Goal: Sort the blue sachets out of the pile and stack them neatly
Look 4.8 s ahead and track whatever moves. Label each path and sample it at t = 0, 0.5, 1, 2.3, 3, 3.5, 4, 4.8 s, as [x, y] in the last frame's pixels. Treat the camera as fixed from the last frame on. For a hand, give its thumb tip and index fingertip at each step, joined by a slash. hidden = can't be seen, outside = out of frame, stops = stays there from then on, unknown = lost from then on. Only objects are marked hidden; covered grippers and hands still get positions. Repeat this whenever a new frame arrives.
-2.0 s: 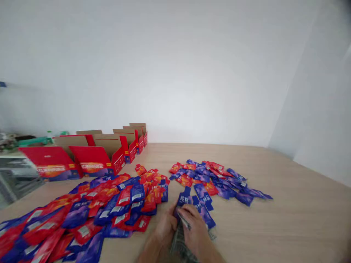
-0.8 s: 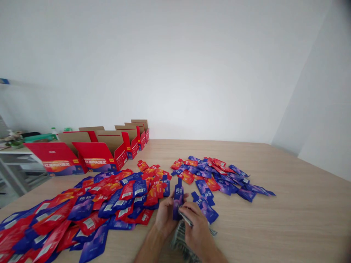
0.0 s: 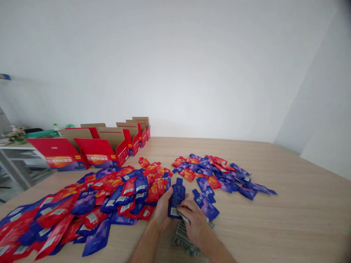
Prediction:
striped gray cloth: [185, 237] [186, 238] [184, 245] [198, 248] [189, 238] [191, 228] [194, 224] [185, 233]
blue sachet: [177, 199] [182, 203] [178, 198] [173, 190] stops
blue sachet: [208, 207] [208, 207] [208, 207] [194, 201] [177, 196] [186, 198] [189, 202] [184, 198]
left hand: [174, 189]/[181, 188] [182, 194]/[188, 193] [176, 196]/[180, 191] [190, 206]/[191, 194] [173, 188]/[178, 188] [183, 197]/[182, 189] [188, 201]/[190, 193] [184, 196]/[183, 192]
right hand: [188, 217]/[175, 210] [189, 209]/[181, 201] [184, 221]/[171, 214] [196, 213]/[189, 212] [191, 200]/[188, 196] [194, 203]/[187, 196] [199, 199]/[194, 190] [188, 207]/[182, 201]

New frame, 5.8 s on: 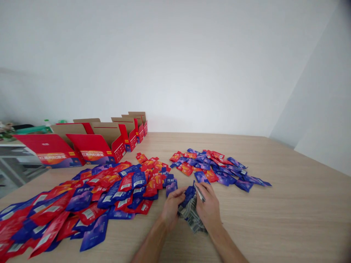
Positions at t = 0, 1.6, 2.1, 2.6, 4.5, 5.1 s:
striped gray cloth: [191, 215] [209, 219] [207, 219] [186, 223] [190, 222] [195, 226]
blue sachet: [188, 195] [166, 193] stops
blue sachet: [201, 178] [203, 177] [197, 183] [188, 190] hidden [175, 183]
left hand: [187, 194]/[188, 187] [205, 192]/[209, 184] unknown
right hand: [199, 193]/[193, 184] [213, 193]/[206, 189] [209, 190]/[203, 186] [190, 201]/[182, 196] [194, 197]/[187, 190] [196, 199]/[188, 195]

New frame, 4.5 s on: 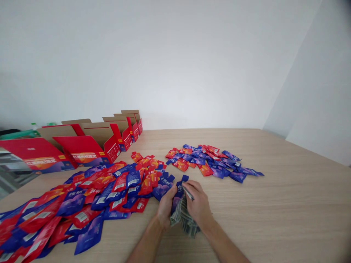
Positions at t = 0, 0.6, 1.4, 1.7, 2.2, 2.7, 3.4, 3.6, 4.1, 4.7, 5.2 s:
striped gray cloth: [184, 216] [189, 220] [200, 215] [201, 216] [189, 213] [182, 218] [181, 220] [181, 218] [178, 221] [187, 212] [198, 222]
red sachet: [181, 165] [181, 165] [184, 167] [191, 180] [181, 181] [182, 185] [175, 186] [175, 186] [181, 182] [183, 189] [175, 183]
right hand: [188, 192]/[180, 186] [190, 193]/[183, 190] [202, 188]/[196, 185] [202, 187]/[196, 185] [190, 192]/[182, 188] [187, 192]/[179, 186] [185, 194]/[178, 190] [186, 192]/[181, 188] [181, 200]/[172, 194] [191, 188]/[186, 180] [194, 193]/[186, 190]

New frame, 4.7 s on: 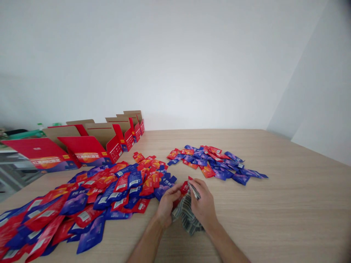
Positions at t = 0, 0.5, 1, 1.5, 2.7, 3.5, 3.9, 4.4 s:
striped gray cloth: [188, 214] [199, 224] [185, 221] [169, 213] [190, 206] [201, 206] [199, 205] [186, 210]
red sachet: [184, 190] [176, 184] [169, 187] hidden hidden hidden hidden hidden
blue sachet: [173, 161] [173, 161] [173, 161] [173, 161] [172, 162] [188, 188] [179, 189] [182, 189]
left hand: [182, 191]/[183, 183] [179, 194]/[180, 182] [177, 196]/[179, 185] [161, 195]/[164, 183] [182, 167]/[179, 160] [190, 193]/[189, 192] [178, 185]/[180, 181] [179, 187]/[180, 180]
right hand: [193, 189]/[187, 181] [195, 194]/[188, 192] [180, 195]/[172, 185] [161, 194]/[154, 184] [186, 196]/[187, 186] [204, 194]/[200, 183] [203, 192]/[197, 181] [189, 199]/[179, 192]

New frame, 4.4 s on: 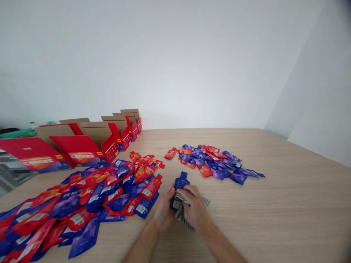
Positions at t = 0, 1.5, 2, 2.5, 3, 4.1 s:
striped gray cloth: [183, 212] [177, 221] [180, 219] [180, 222] [187, 226] [211, 205]
blue sachet: [179, 190] [174, 196] [175, 198] [174, 199] [157, 178] hidden
left hand: [176, 188]/[178, 181] [174, 188]/[176, 188] [174, 188]/[184, 188] [172, 187]/[184, 188] [161, 183]/[161, 174] [209, 171]/[199, 160]
right hand: [186, 200]/[175, 193] [180, 201]/[175, 193] [186, 201]/[175, 192] [184, 212]/[170, 205] [188, 210]/[175, 201] [211, 185]/[205, 178]

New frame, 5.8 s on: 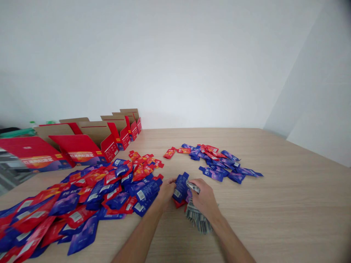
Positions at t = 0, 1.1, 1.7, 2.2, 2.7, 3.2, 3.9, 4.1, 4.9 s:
striped gray cloth: [197, 216] [185, 211] [182, 218] [177, 222] [178, 221] [181, 228] [189, 227] [189, 227] [183, 222]
blue sachet: [180, 188] [177, 199] [168, 188] [170, 188] [174, 192] [166, 178] [160, 183] hidden hidden
red sachet: [180, 202] [180, 202] [180, 202] [180, 202] [180, 202] [180, 202] [176, 193] [175, 197] [176, 193]
left hand: [177, 185]/[182, 180] [175, 188]/[181, 183] [166, 192]/[168, 182] [166, 181]/[171, 180] [171, 184]/[177, 184] [168, 185]/[169, 176] [177, 195]/[173, 184] [174, 197]/[172, 192] [174, 186]/[179, 184]
right hand: [195, 190]/[188, 183] [186, 190]/[178, 180] [183, 190]/[181, 184] [179, 204]/[168, 192] [180, 207]/[168, 194] [181, 207]/[170, 195] [188, 199]/[181, 192] [188, 200]/[181, 193] [184, 201]/[173, 191]

